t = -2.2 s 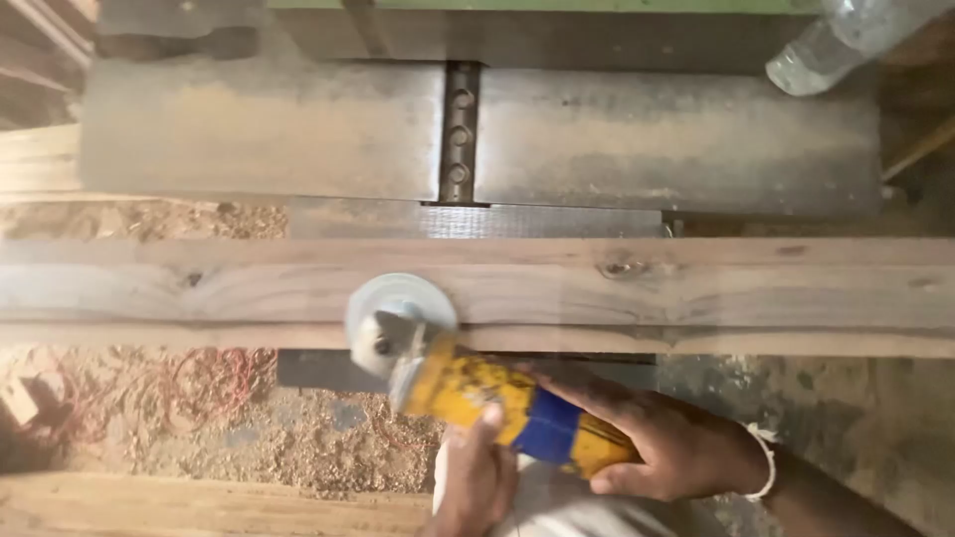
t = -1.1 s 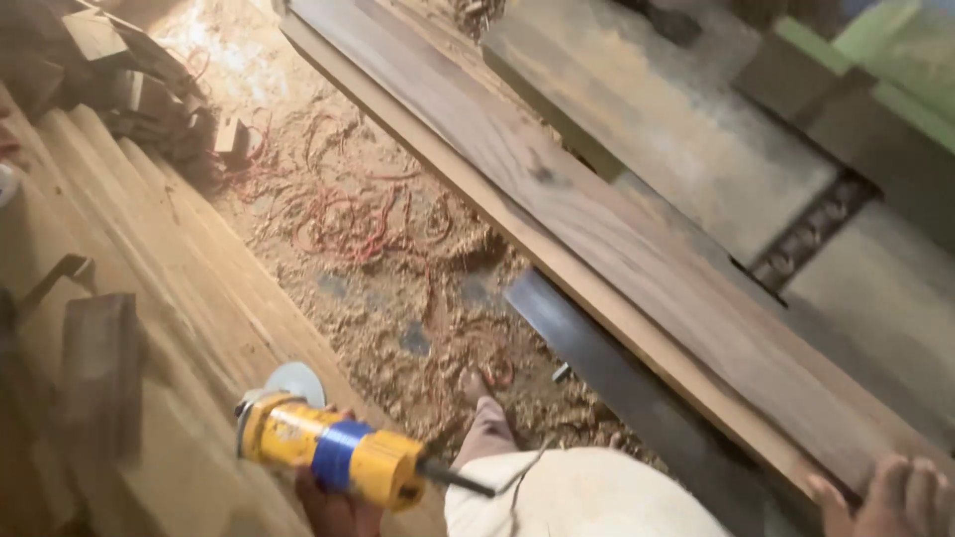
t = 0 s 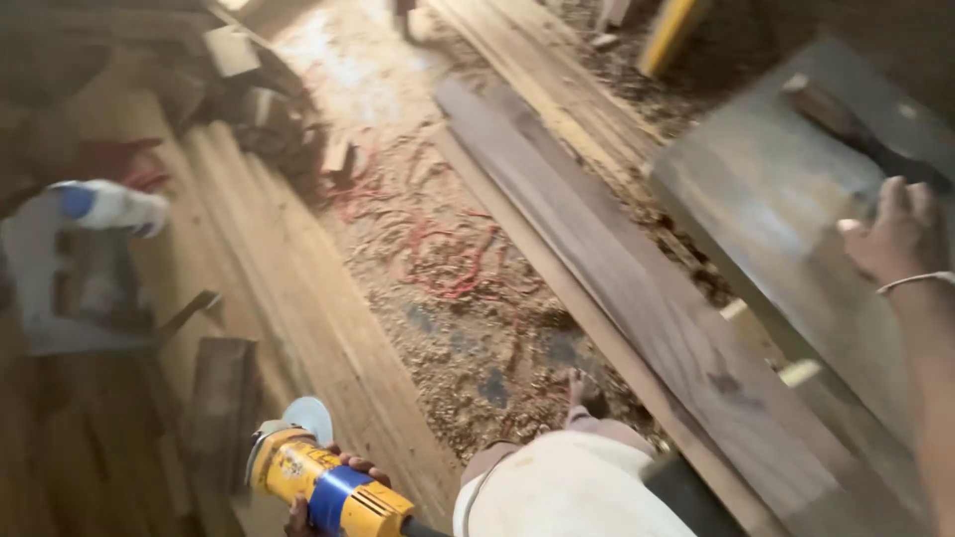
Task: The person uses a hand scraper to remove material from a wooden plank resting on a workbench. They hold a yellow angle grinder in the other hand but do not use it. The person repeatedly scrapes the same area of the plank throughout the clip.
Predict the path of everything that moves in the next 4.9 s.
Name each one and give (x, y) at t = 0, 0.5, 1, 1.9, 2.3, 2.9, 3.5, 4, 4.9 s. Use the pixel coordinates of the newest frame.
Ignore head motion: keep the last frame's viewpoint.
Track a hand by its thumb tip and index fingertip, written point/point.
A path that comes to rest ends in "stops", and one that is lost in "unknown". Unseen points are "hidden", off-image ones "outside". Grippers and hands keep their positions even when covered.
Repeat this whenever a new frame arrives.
yellow angle grinder with blue tape: (321, 477) (336, 401) (363, 331) (364, 285) stops
wide-bladed scraper with wooden handle: (865, 140) hidden hidden outside outside outside outside outside outside
left hand: (296, 504)/(334, 448) (311, 391)/(346, 369) (353, 321)/(378, 318) (356, 271)/(381, 264) stops

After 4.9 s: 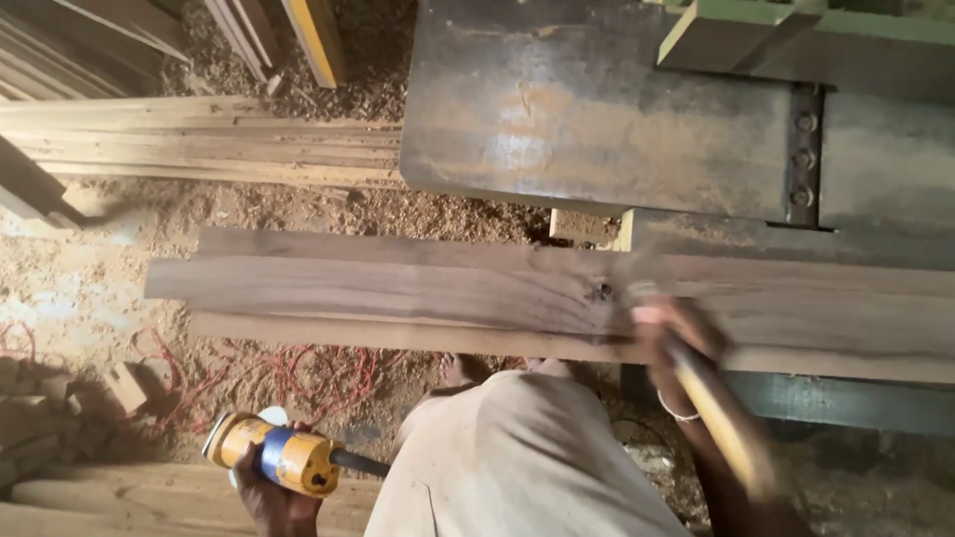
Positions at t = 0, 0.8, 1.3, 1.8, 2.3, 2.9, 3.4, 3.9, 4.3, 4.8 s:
wide-bladed scraper with wooden handle: (692, 373) (716, 390) (766, 403) (748, 384) (682, 363) (673, 366) (682, 376) (725, 385) (658, 358) (754, 379)
right hand: (695, 333)/(708, 317) (692, 327)/(706, 310) (705, 326)/(721, 311) (693, 324)/(708, 301) (654, 315)/(664, 296) (643, 319)/(652, 308) (656, 315)/(670, 308) (665, 316)/(685, 308) (620, 316)/(625, 296) (684, 302)/(703, 286)

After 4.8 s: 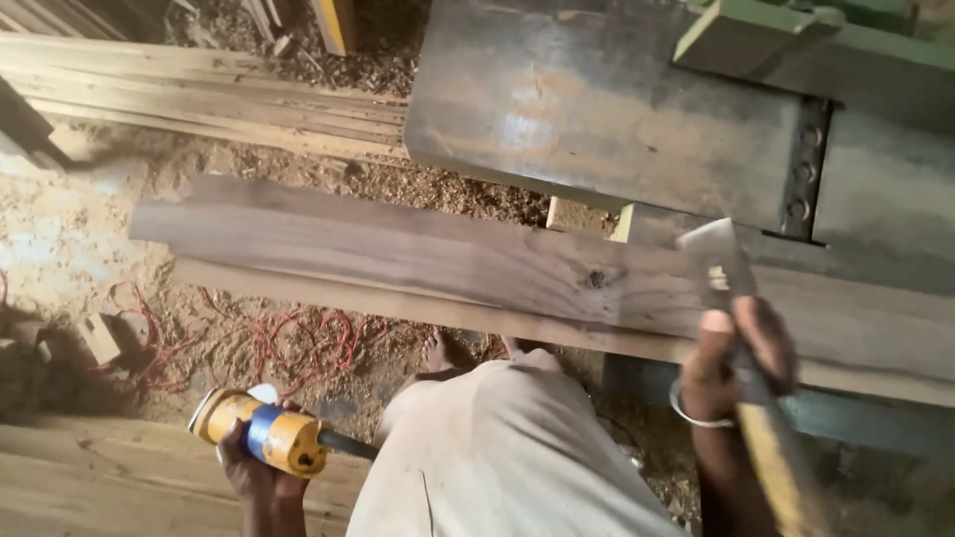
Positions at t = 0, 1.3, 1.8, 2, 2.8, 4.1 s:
yellow angle grinder with blue tape: (258, 430) (200, 407) (217, 399) (219, 402) (226, 400) (227, 395)
wide-bladed scraper with wooden handle: (752, 391) (688, 379) (741, 396) (717, 367) (698, 359) (754, 397)
left hand: (233, 429)/(264, 400) (222, 432)/(235, 383) (242, 425)/(262, 378) (239, 428)/(256, 378) (247, 421)/(277, 379) (249, 420)/(282, 382)
right hand: (690, 311)/(710, 297) (657, 332)/(675, 323) (673, 326)/(694, 317) (667, 320)/(676, 305) (665, 316)/(677, 305) (693, 333)/(704, 318)

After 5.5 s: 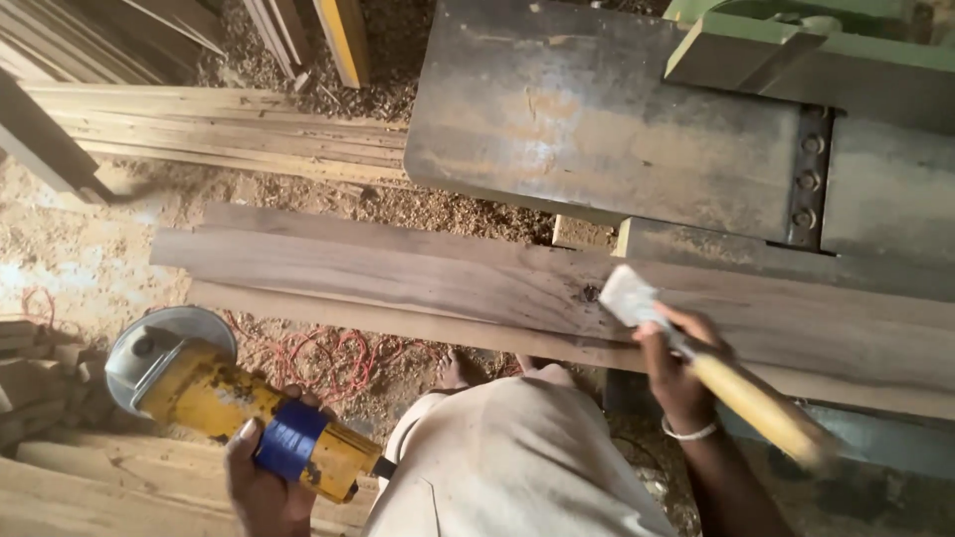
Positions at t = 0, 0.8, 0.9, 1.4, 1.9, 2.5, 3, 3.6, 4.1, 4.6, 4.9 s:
yellow angle grinder with blue tape: (236, 410) (234, 417) (235, 417) (235, 416) (245, 421) (302, 404) (308, 397) (305, 399) (301, 395) (461, 261) (494, 258)
wide-bladed scraper with wooden handle: (704, 362) (723, 397) (664, 366) (709, 396) (713, 401) (701, 394) (654, 395) (668, 405) (704, 408) (667, 396) (650, 389)
left hand: (252, 429)/(281, 393) (247, 435)/(276, 397) (246, 435)/(265, 395) (247, 434)/(287, 401) (257, 451)/(268, 401) (340, 449)/(333, 389) (352, 442)/(343, 382) (346, 445)/(341, 381) (339, 439)/(336, 377) (492, 303)/(477, 273) (511, 302)/(505, 258)
right hand: (661, 321)/(670, 304) (667, 327)/(687, 312) (643, 323)/(654, 309) (666, 320)/(686, 308) (649, 344)/(661, 324) (649, 346)/(664, 335) (635, 347)/(646, 337) (646, 354)/(649, 340) (661, 357)/(651, 359) (636, 354)/(629, 352) (633, 351)/(622, 341)

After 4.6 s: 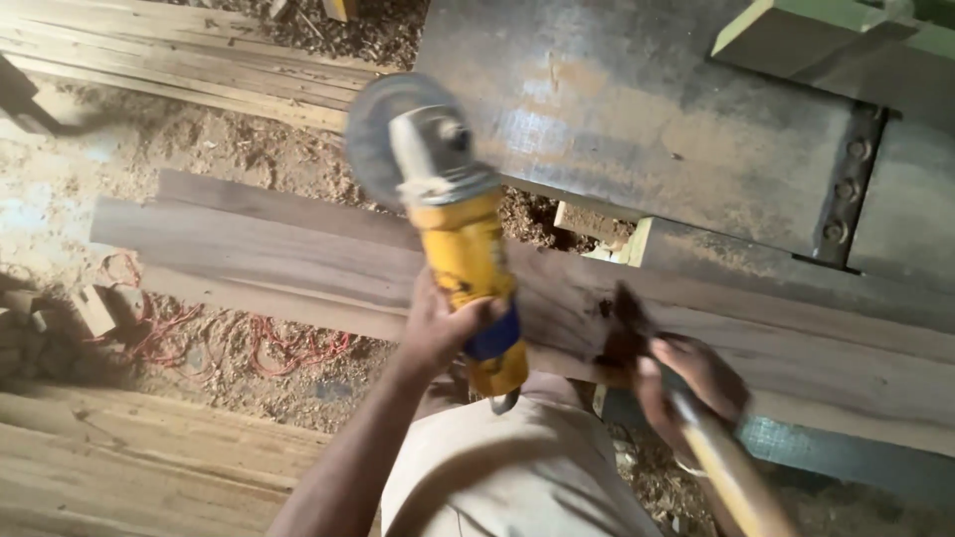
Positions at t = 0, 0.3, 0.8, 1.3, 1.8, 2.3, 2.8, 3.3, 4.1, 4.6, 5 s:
yellow angle grinder with blue tape: (460, 246) (500, 246) (476, 231) (489, 237) (485, 240) (484, 236) (482, 232) (476, 232) (492, 224) (487, 226) (481, 229)
wide-bladed scraper with wooden handle: (689, 415) (674, 411) (721, 455) (722, 414) (699, 420) (784, 461) (705, 411) (810, 419) (742, 494) (680, 413) (694, 450)
left hand: (497, 303)/(476, 258) (520, 305)/(512, 244) (498, 284)/(496, 240) (506, 290)/(504, 237) (504, 290)/(503, 242) (498, 289)/(497, 244) (501, 286)/(498, 235) (494, 281)/(503, 241) (505, 282)/(514, 243) (500, 282)/(507, 238) (492, 287)/(499, 241)
right hand: (659, 365)/(647, 359) (658, 366)/(644, 351) (683, 387)/(675, 360) (685, 365)/(705, 349) (677, 367)/(705, 352) (708, 380)/(727, 364) (675, 358)/(701, 348) (768, 343)/(795, 337) (687, 364)/(706, 360) (648, 349)/(667, 343) (667, 369)/(689, 364)

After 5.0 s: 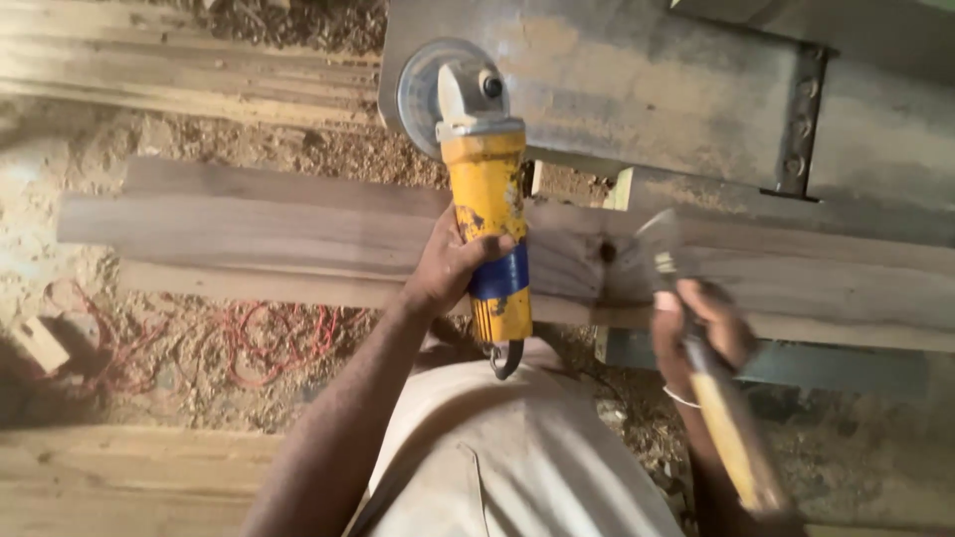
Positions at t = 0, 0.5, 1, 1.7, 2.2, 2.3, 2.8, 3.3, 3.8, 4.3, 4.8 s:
wide-bladed scraper with wooden handle: (704, 368) (651, 361) (717, 384) (702, 407) (654, 364) (686, 370) (646, 357) (697, 375) (640, 358) (697, 367) (772, 354)
right hand: (671, 302)/(693, 292) (649, 306)/(663, 296) (645, 315)/(663, 305) (638, 313)/(656, 311) (627, 296)/(640, 288) (626, 297)/(641, 288) (620, 307)/(634, 296) (685, 318)/(671, 315) (643, 321)/(639, 306) (673, 314)/(688, 300) (737, 284)/(765, 278)

